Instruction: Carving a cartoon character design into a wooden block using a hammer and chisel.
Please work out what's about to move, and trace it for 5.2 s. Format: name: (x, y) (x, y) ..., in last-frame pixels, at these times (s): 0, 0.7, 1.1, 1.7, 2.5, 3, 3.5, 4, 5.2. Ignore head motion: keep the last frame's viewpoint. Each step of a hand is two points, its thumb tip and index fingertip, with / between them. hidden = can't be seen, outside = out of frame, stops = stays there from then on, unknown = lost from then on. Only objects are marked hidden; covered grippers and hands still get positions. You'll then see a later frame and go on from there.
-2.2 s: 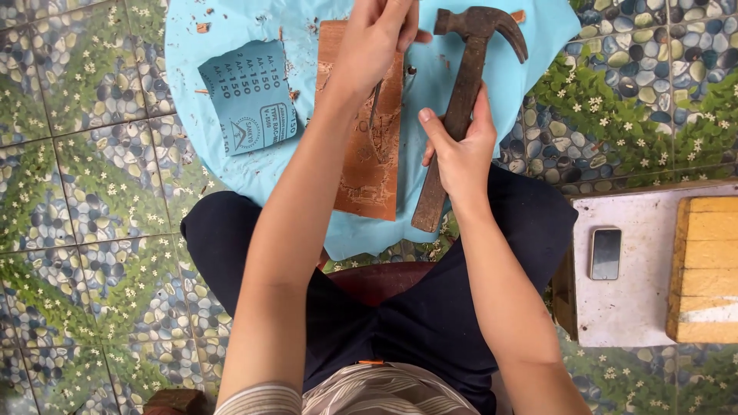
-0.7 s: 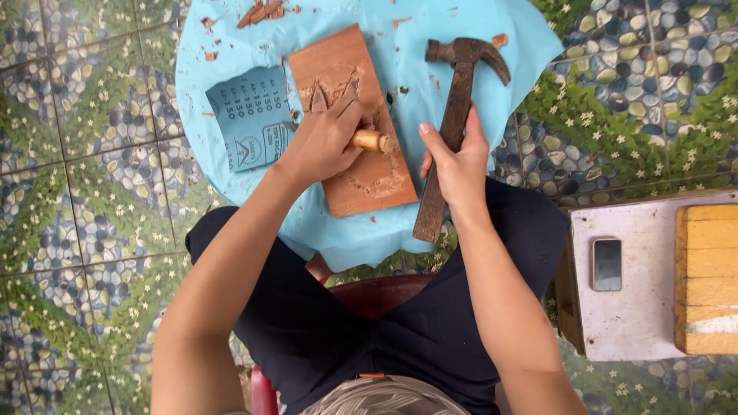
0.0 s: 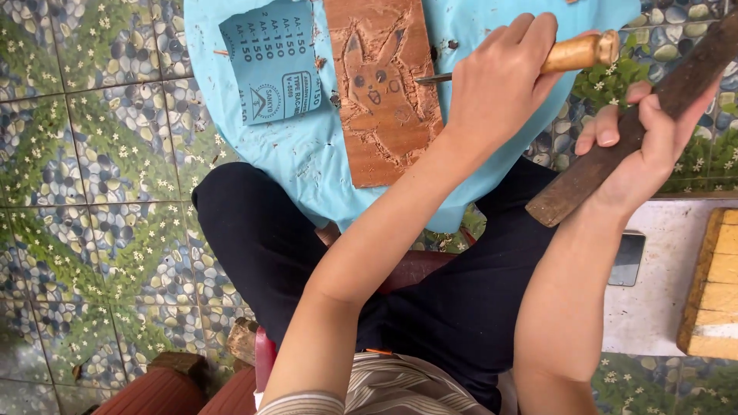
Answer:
claw hammer with wooden handle: (680, 90) (726, 183) (702, 205) (680, 193) (623, 97) (632, 98) (663, 109) (671, 196) (593, 230)
chisel with wooden handle: (525, 62) (511, 68) (508, 76) (504, 75) (501, 80) (507, 93) (514, 106) (513, 110) (504, 98)
left hand: (564, 58)/(532, 54) (523, 71)/(523, 56) (523, 73)/(515, 71) (568, 89)/(524, 70) (573, 99)/(521, 65) (569, 117)/(550, 72) (576, 150)/(551, 105) (581, 154)/(561, 103) (533, 97)/(524, 95)
right hand: (644, 106)/(714, 72) (685, 182)/(700, 144) (653, 202)/(666, 176) (659, 185)/(663, 164) (604, 83)/(605, 82) (607, 112)/(636, 61) (642, 128)/(649, 81) (644, 215)/(671, 162) (573, 229)/(578, 203)

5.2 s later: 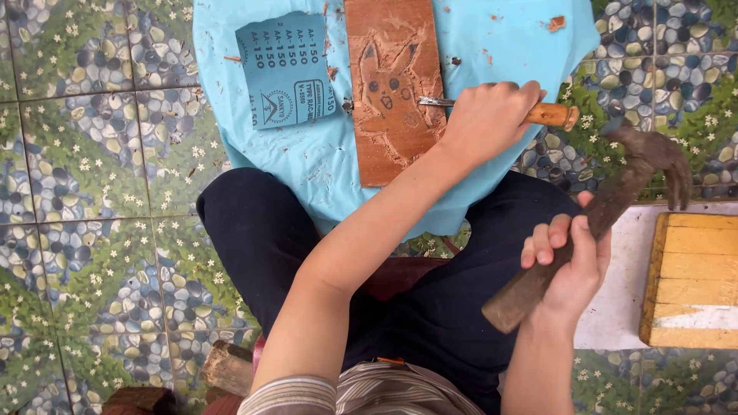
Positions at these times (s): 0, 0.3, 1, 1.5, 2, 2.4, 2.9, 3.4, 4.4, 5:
claw hammer with wooden handle: (594, 219) (569, 204) (576, 207) (566, 209) (531, 133) (509, 120) (512, 119) (512, 117) (484, 116) (486, 117)
chisel with wooden handle: (500, 110) (491, 112) (415, 48) (381, 78) (388, 79) (389, 86) (388, 100) (399, 70) hidden (384, 76)
left hand: (526, 108)/(518, 107) (506, 112)/(508, 118) (429, 47)/(466, 35) (398, 86)/(411, 88) (414, 114)/(425, 85) (413, 108)/(417, 84) (410, 107)/(408, 84) (405, 80)/(400, 103) outside (396, 82)/(394, 103)
right hand: (577, 219)/(578, 196) (559, 205)/(563, 181) (561, 211)/(564, 183) (550, 212)/(556, 183) (503, 134)/(527, 114) (477, 127)/(499, 105) (473, 129)/(496, 108) (467, 135)/(495, 107) (441, 141)/(466, 114) (444, 138)/(466, 114)

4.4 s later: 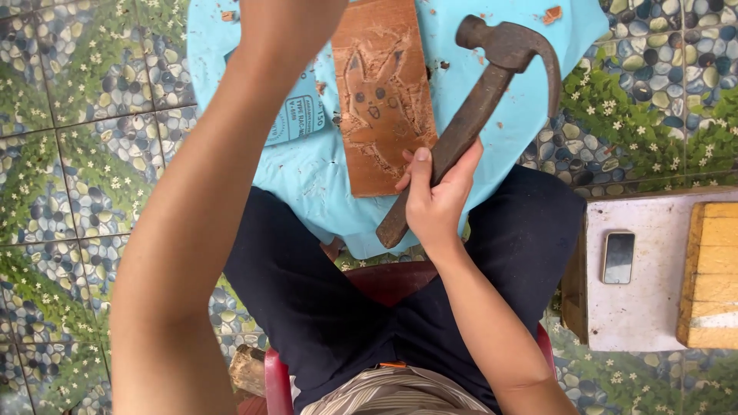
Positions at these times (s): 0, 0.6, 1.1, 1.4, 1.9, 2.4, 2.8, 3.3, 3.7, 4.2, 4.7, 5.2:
claw hammer with wooden handle: (467, 122) (469, 124) (466, 123) (463, 125) (466, 125) (467, 124) (512, 124) (609, 144) (637, 243) (617, 374) (596, 256) (615, 323)
chisel with wooden handle: hidden (370, 86) (380, 78) (370, 69) (377, 51) (362, 119) (408, 63) (482, 107) (468, 131) (444, 127) (459, 112) (471, 104)
left hand: (354, 12)/(351, 7) (382, 91)/(382, 112) (394, 100)/(390, 99) (411, 77)/(385, 72) (402, 58)/(390, 52) (390, 125)/(400, 112) (472, 59)/(428, 81) (534, 81)/(497, 113) (511, 95)/(482, 132) (458, 97)/(465, 135) (485, 94)/(491, 116) (488, 77)/(494, 105)
right hand: (424, 151)/(449, 121) (426, 148)/(449, 121) (427, 148)/(448, 123) (425, 148)/(447, 124) (428, 147)/(451, 120) (429, 146)/(455, 115) (476, 145)/(495, 115) (580, 153)/(605, 120) (598, 225)/(641, 200) (597, 322)/(587, 347) (558, 256)/(571, 273) (596, 285)/(606, 305)

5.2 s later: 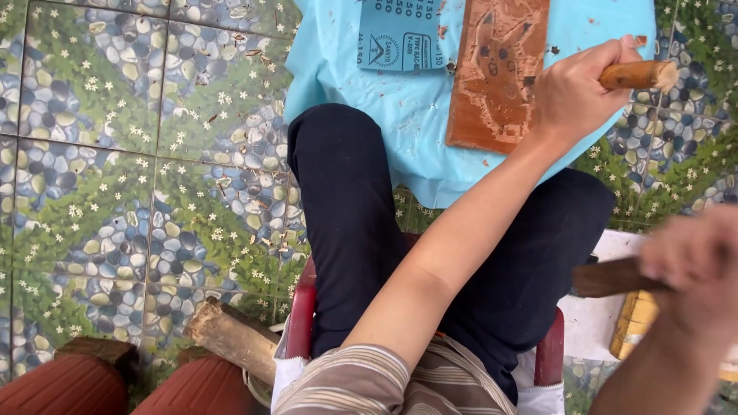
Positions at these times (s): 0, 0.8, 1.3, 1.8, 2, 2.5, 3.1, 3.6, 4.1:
claw hammer with wooden handle: (703, 265) (714, 213) (716, 232) (693, 233) (716, 239) (618, 216) (708, 230) (673, 211) (639, 204)
chisel with wooden handle: (595, 78) (587, 105) (587, 106) (579, 99) (571, 102) (549, 98) (582, 98) (578, 94) (635, 95)
left hand: (630, 54)/(612, 85) (595, 104)/(597, 110) (614, 93)/(606, 106) (601, 93)/(594, 102) (580, 103)/(579, 110) (555, 109)/(556, 112) (605, 85)/(604, 100) (587, 95)/(590, 101) (688, 80)/(649, 88)
right hand: (696, 233)/(694, 253) (674, 203)/(671, 217) (686, 221)/(679, 235) (669, 222)/(668, 245) (688, 221)/(682, 236) (621, 200)/(615, 214) (671, 221)/(653, 233) (647, 206)/(643, 221) (632, 195)/(616, 206)

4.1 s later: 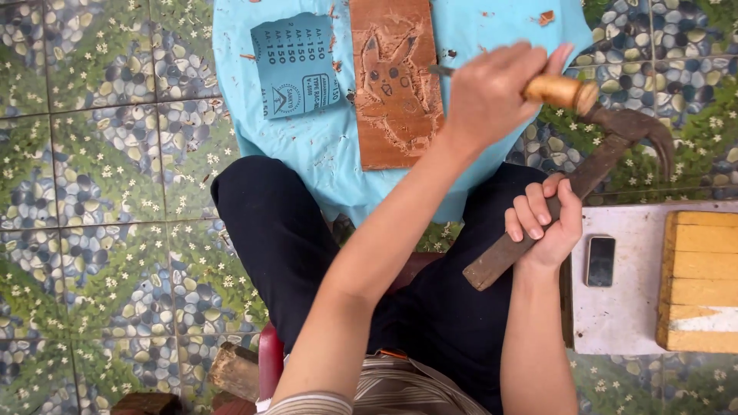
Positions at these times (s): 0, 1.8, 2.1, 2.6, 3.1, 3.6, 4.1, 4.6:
claw hammer with wooden handle: (571, 189) (579, 183) (577, 184) (578, 182) (574, 184) (553, 187) (568, 218) (595, 330)
chisel with wooden handle: (515, 84) hidden (374, 72) (372, 93) (488, 102) (460, 123) (442, 137) (461, 149)
right hand: (562, 181)/(547, 196) (567, 179)/(559, 191) (567, 178)/(558, 190) (566, 180)/(556, 189) (573, 178)/(560, 188) (554, 177)/(539, 188) (538, 219)/(528, 236) (570, 310)/(565, 325)

